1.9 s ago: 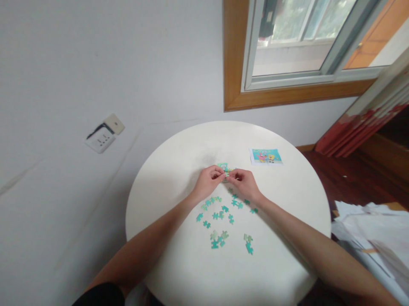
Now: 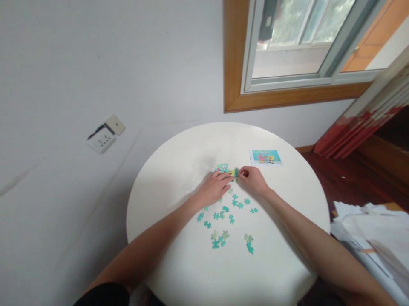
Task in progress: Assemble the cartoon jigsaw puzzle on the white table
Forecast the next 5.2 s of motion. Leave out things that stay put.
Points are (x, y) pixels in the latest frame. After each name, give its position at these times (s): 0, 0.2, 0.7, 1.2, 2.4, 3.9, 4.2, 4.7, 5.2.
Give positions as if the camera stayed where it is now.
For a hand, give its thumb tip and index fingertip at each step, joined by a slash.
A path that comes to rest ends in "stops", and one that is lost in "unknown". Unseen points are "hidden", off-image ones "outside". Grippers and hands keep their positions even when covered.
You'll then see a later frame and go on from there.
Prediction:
light green jigsaw piece: (231, 191) (231, 191) (231, 191) (231, 191) (211, 170) (215, 176) (214, 177) hidden hidden
left hand: (230, 186)/(236, 180) (231, 186)/(237, 180) (229, 187)/(234, 184) (207, 176)/(209, 178) (212, 171)/(214, 171) (215, 177)/(214, 179) (215, 178)/(212, 180) (208, 172)/(209, 173) (216, 182)/(214, 184)

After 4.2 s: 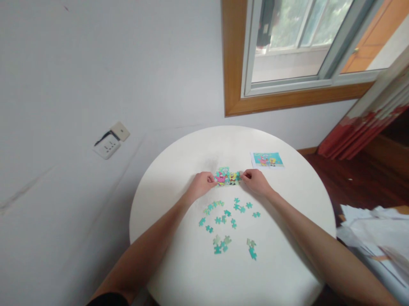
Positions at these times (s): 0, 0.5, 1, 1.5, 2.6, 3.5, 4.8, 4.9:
teal jigsaw piece: (210, 229) (210, 229) (210, 229) (210, 229) (210, 229) (206, 198) (214, 177) (215, 177)
left hand: (216, 182)/(214, 184) (209, 176)/(211, 177) (218, 186)/(216, 188) (219, 192)/(218, 195) (210, 214)/(214, 216) (206, 200)/(207, 201) (217, 178)/(216, 179) (218, 178)/(217, 179)

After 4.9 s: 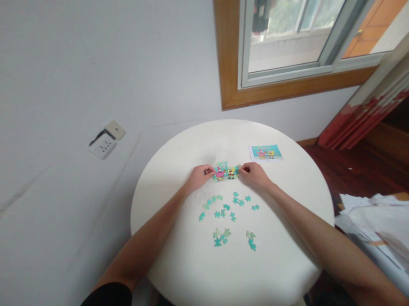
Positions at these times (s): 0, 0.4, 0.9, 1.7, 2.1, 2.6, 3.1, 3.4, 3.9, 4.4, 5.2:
left hand: (216, 173)/(215, 174) (214, 171)/(213, 172) (211, 168)/(213, 172) (220, 175)/(222, 166) (222, 180)/(226, 173) stops
right hand: (241, 170)/(242, 175) (241, 170)/(242, 175) (245, 165)/(245, 170) (246, 168)/(241, 167) (246, 170)/(238, 168) (245, 170)/(238, 168) (243, 171)/(239, 170) (243, 171)/(239, 170) (236, 186)/(233, 187) (236, 219)/(237, 218) (255, 201)/(252, 205)

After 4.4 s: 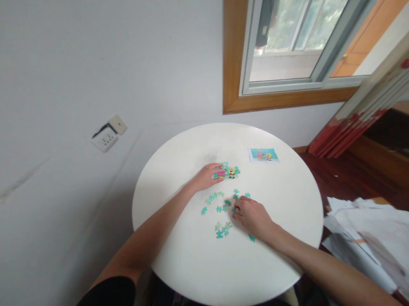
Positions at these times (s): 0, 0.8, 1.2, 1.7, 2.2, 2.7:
teal jigsaw piece: (234, 211) (234, 211) (234, 211) (234, 211) (235, 212) (228, 169)
left hand: (224, 179)/(226, 173) (223, 179)/(226, 173) (223, 179)/(226, 173) (217, 166)/(220, 160) (214, 164)/(217, 159) (223, 170)/(224, 170)
right hand: (236, 214)/(237, 214) (254, 198)/(251, 202) (254, 197)/(251, 200) (235, 215)/(234, 211) (243, 217)/(236, 216) (228, 168)/(230, 169)

